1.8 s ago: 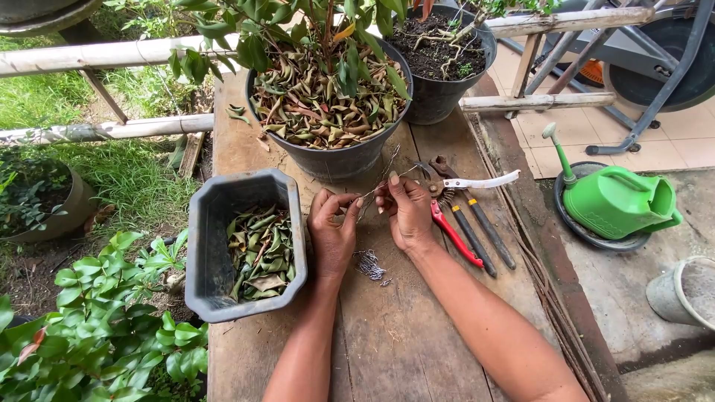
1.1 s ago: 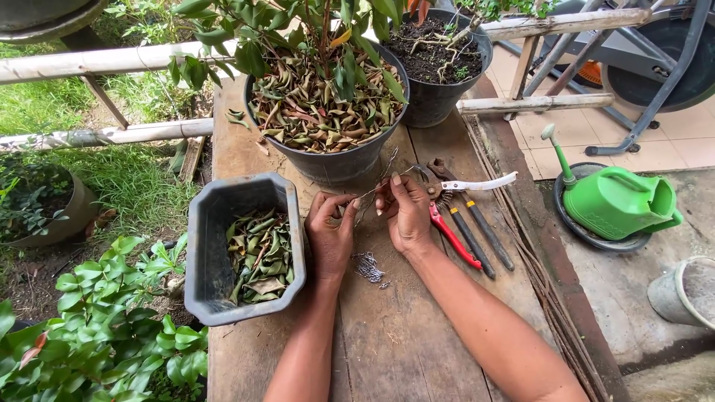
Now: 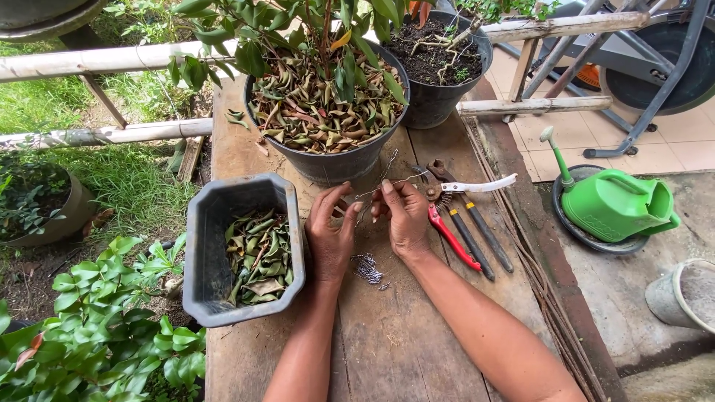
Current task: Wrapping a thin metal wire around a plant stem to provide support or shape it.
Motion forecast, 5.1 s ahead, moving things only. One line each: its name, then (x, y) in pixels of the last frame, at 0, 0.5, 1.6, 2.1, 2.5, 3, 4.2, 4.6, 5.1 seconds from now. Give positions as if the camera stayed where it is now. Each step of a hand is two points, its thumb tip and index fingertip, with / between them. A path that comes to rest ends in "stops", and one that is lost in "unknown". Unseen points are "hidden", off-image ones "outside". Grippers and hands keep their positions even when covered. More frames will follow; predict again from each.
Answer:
thin twisted silver wire: (393, 185) (394, 180) (399, 175) (396, 184) (403, 174) (400, 172) (401, 173) (398, 169) (394, 169)
left hand: (359, 201)/(352, 185) (358, 202)/(360, 196) (357, 203)/(358, 198) (360, 201)/(359, 199) (367, 210)/(365, 211) (361, 206)/(360, 202) (362, 207)/(369, 212) (369, 209)/(366, 223) (367, 207)/(367, 224)
right hand: (386, 182)/(382, 192) (381, 184)/(379, 191) (375, 186)/(370, 194) (366, 192)/(367, 198) (382, 185)/(378, 190) (364, 193)/(364, 195) (375, 190)/(366, 199) (381, 190)/(369, 207) (380, 185)/(373, 185)

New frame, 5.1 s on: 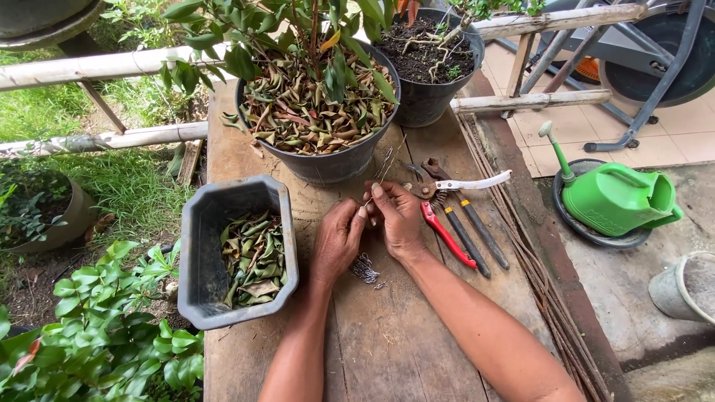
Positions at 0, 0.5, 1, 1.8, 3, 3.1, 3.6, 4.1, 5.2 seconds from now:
left hand: (361, 208)/(362, 224) (365, 210)/(362, 223) (367, 211)/(362, 221) (367, 211)/(363, 220) (366, 210)/(360, 217) (368, 212)/(360, 216) (367, 212)/(357, 211) (365, 209)/(355, 209) (364, 210)/(369, 210)
right hand: (375, 185)/(368, 185) (376, 184)/(372, 186) (389, 177)/(374, 191) (381, 182)/(367, 203) (383, 181)/(368, 186) (380, 183)/(370, 190) (400, 181)/(374, 186) (405, 178)/(381, 179) (370, 189)/(369, 200)

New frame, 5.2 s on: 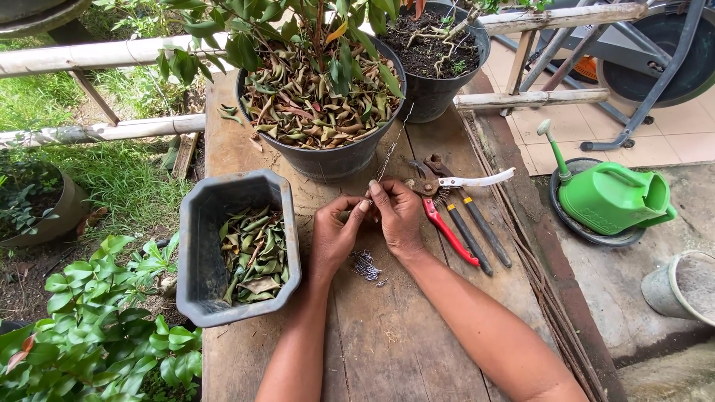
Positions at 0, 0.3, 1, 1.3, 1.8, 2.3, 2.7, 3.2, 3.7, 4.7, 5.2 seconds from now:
thin twisted silver wire: (390, 154) (393, 153) (410, 163) (406, 159) (409, 158) (407, 149) (396, 140) (406, 151) (419, 156) (426, 169) (422, 163)
left hand: (368, 206)/(372, 206) (368, 206)/(369, 203) (359, 194)/(363, 192) (359, 193)/(360, 192) (353, 192)/(359, 195) (358, 198)/(361, 201) (367, 203)/(365, 205) (373, 205)/(372, 209) (374, 204)/(373, 209) (376, 206)/(376, 213) (370, 203)/(371, 210)
right hand: (374, 184)/(372, 196) (372, 184)/(373, 197) (368, 188)/(368, 195) (363, 191)/(366, 196) (366, 189)/(362, 194) (378, 180)/(374, 186) (379, 182)/(376, 185) (385, 185)/(382, 188) (390, 186)/(389, 184) (410, 178)/(400, 188) (393, 187)/(395, 184)

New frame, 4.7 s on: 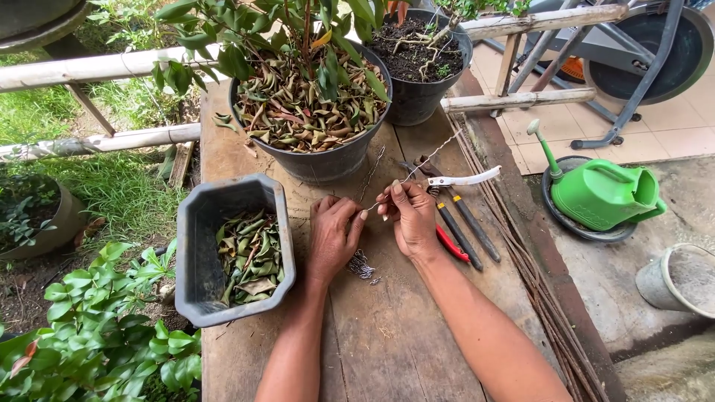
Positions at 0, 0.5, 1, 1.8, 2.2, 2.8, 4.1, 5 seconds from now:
thin twisted silver wire: (412, 172) (408, 167) (410, 166) (416, 176) (418, 178) (412, 187) (405, 243) (390, 253)
left hand: (365, 210)/(365, 216) (359, 207)/(360, 214) (368, 212)/(366, 217) (362, 209)/(357, 212) (350, 202)/(355, 204) (349, 200)/(350, 197) (348, 196)/(347, 189) (353, 204)/(355, 202)
right hand: (397, 182)/(388, 192) (381, 190)/(383, 188) (378, 189)/(383, 190) (383, 183)/(378, 182) (391, 178)/(381, 184) (370, 192)/(371, 192) (356, 206)/(359, 203) (362, 210)/(356, 207)

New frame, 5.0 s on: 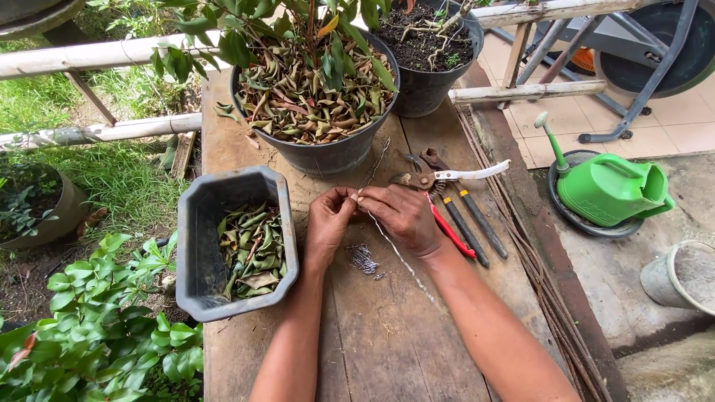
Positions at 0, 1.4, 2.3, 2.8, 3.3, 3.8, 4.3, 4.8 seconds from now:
thin twisted silver wire: (393, 248) (348, 271) (337, 257) (328, 268) (334, 276) (335, 262) (387, 219) (407, 136)
left hand: (356, 197)/(358, 195) (396, 228)/(395, 232) (394, 228)/(395, 238) (391, 232)/(395, 235) (389, 227)/(396, 229) (390, 224)/(393, 235) (397, 221)/(396, 219) (399, 216)/(398, 223)
right hand: (365, 204)/(359, 201) (385, 231)/(389, 232) (385, 241)/(391, 239) (385, 241)/(394, 241) (383, 237)/(391, 235) (387, 241)/(394, 239) (392, 210)/(396, 216) (400, 200)/(400, 212)

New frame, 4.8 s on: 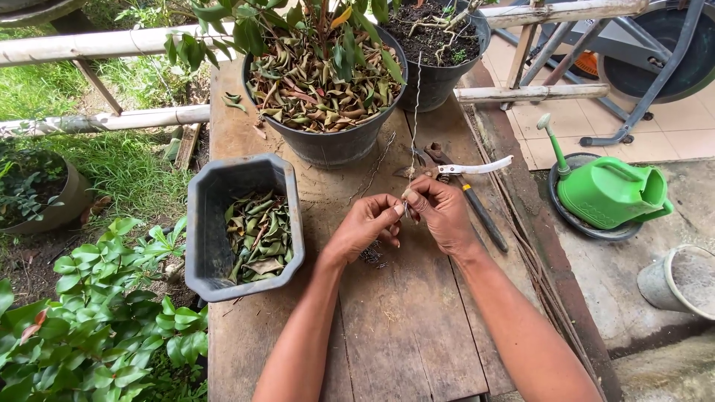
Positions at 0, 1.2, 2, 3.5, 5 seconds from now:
thin twisted silver wire: (416, 128) (457, 149) (445, 150) (469, 145) (473, 196)
left hand: (406, 207)/(404, 214) (404, 203)/(407, 192) (410, 208)/(401, 204) (391, 191)/(400, 192) (389, 197)/(391, 198)
right hand: (407, 191)/(407, 203) (423, 184)/(418, 192) (419, 185)/(414, 198) (421, 181)/(415, 190) (394, 200)/(401, 202)

